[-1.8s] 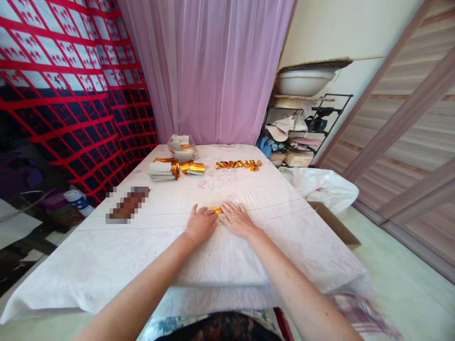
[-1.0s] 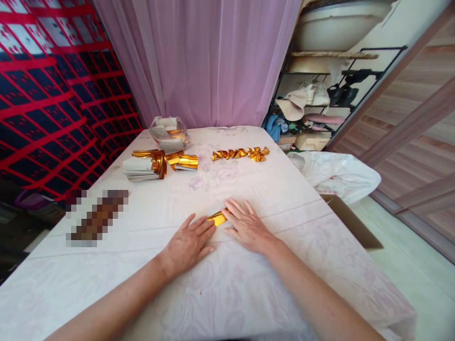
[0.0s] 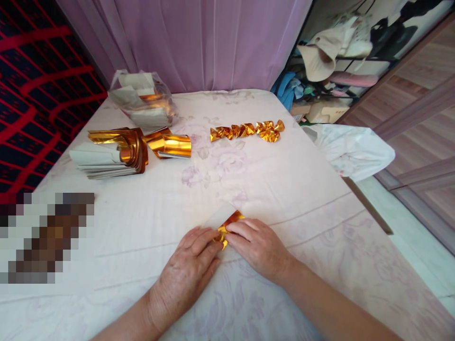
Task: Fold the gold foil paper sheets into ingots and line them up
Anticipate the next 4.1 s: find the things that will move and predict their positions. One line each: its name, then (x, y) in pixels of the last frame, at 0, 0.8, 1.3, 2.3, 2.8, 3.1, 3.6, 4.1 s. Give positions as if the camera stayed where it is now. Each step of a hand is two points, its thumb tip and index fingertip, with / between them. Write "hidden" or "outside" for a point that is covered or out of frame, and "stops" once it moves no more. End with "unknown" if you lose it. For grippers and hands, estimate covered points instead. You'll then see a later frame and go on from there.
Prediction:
left hand: (216, 256)/(225, 243) (213, 246)/(218, 239) (212, 240)/(210, 241) (211, 237)/(208, 240) (207, 244)/(219, 235) (205, 247)/(219, 236) stops
right hand: (229, 241)/(225, 240) (226, 240)/(225, 245) (227, 233)/(225, 239) stops

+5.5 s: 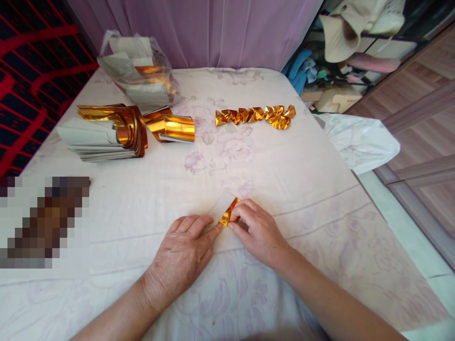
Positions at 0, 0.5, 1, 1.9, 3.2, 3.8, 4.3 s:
partly folded gold foil paper sheet: (225, 213) (225, 213) (224, 214) (224, 213) (214, 219) stops
left hand: (211, 240)/(222, 227) (208, 240)/(216, 229) (211, 238)/(216, 231) (226, 245)/(224, 224) (210, 229)/(214, 222) stops
right hand: (233, 222)/(232, 224) (235, 222)/(233, 224) (234, 222)/(232, 223) (245, 217)/(228, 212) (227, 224)/(220, 225) (223, 230)/(220, 231) (225, 227)/(220, 225)

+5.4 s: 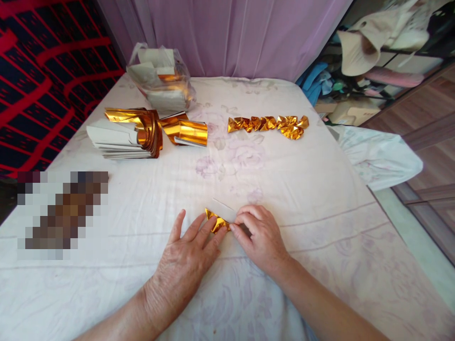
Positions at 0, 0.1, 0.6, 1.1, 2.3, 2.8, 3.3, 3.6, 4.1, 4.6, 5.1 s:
partly folded gold foil paper sheet: (220, 219) (220, 220) (220, 219) (220, 220) (219, 221) (220, 220) (219, 220) (220, 221) (221, 221) (223, 227) (223, 228)
left hand: (215, 246)/(226, 230) (215, 245)/(226, 230) (217, 243)/(227, 228) (218, 244)/(226, 228) (216, 249)/(225, 233) (216, 249)/(225, 233) (216, 250)/(225, 231) (216, 250)/(225, 233) (217, 249)/(225, 233) (214, 237)/(223, 229) (213, 228)/(217, 223)
right hand: (233, 224)/(235, 228) (234, 223)/(236, 229) (234, 224)/(237, 228) (236, 223)/(233, 222) (239, 228)/(224, 224) (241, 227)/(227, 219) (238, 231)/(222, 226) (245, 229)/(230, 223) (249, 232)/(232, 227) (231, 234)/(225, 229) (230, 233)/(227, 228)

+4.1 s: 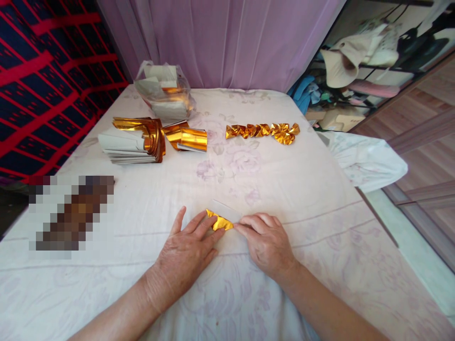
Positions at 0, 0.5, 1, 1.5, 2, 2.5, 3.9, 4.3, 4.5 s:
left hand: (218, 246)/(226, 231) (215, 234)/(223, 227) (214, 226)/(217, 221) (218, 228)/(219, 225) (215, 225)/(217, 226) (214, 222)/(215, 223) (215, 222)/(223, 215) stops
right hand: (248, 228)/(232, 225) (231, 231)/(226, 227) (230, 231)/(227, 226) (233, 225)/(230, 226) (235, 222)/(233, 226) (235, 217)/(235, 222) (234, 221)/(237, 220) (228, 229)/(225, 209) (227, 233)/(225, 211)

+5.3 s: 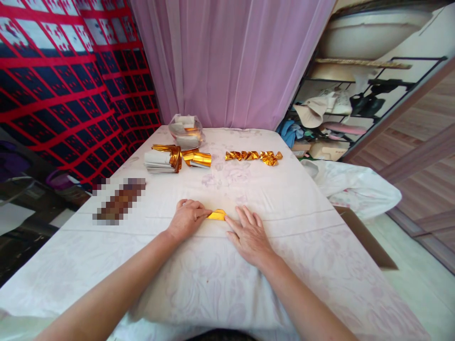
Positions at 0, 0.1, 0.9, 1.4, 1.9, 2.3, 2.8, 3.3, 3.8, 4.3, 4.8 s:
partly folded gold foil paper sheet: (217, 215) (217, 216) (216, 217) (224, 211) (229, 214) (223, 212) (221, 211) stops
left hand: (207, 215)/(212, 214) (203, 216)/(210, 215) (201, 222)/(208, 215) (222, 213)/(223, 206) (221, 213)/(225, 213) (210, 213)/(220, 211) (215, 228)/(220, 220) (217, 233)/(221, 225) (216, 232)/(222, 222) (215, 235)/(223, 224) (216, 235)/(222, 226)
right hand: (227, 232)/(224, 218) (228, 232)/(224, 218) (227, 233)/(224, 218) (231, 228)/(230, 214) (245, 226)/(234, 213) (236, 222)/(227, 218) (226, 222)/(223, 223) (226, 219)/(225, 220) stops

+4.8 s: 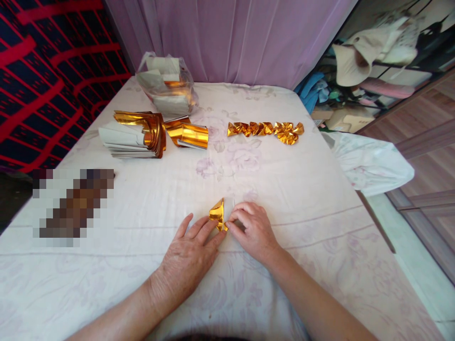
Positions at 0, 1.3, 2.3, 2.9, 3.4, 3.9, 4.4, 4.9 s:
left hand: (217, 246)/(225, 233) (218, 245)/(227, 232) (219, 242)/(224, 232) (209, 226)/(213, 224) (211, 228)/(216, 226) (216, 231)/(218, 220) (211, 223)/(214, 225) (213, 226)/(213, 226)
right hand: (229, 220)/(230, 223) (229, 220)/(229, 220) (239, 217)/(230, 217) (244, 219)/(230, 208) (241, 220)/(231, 213) (237, 226)/(220, 219) (227, 226)/(220, 224) (225, 221)/(223, 224)

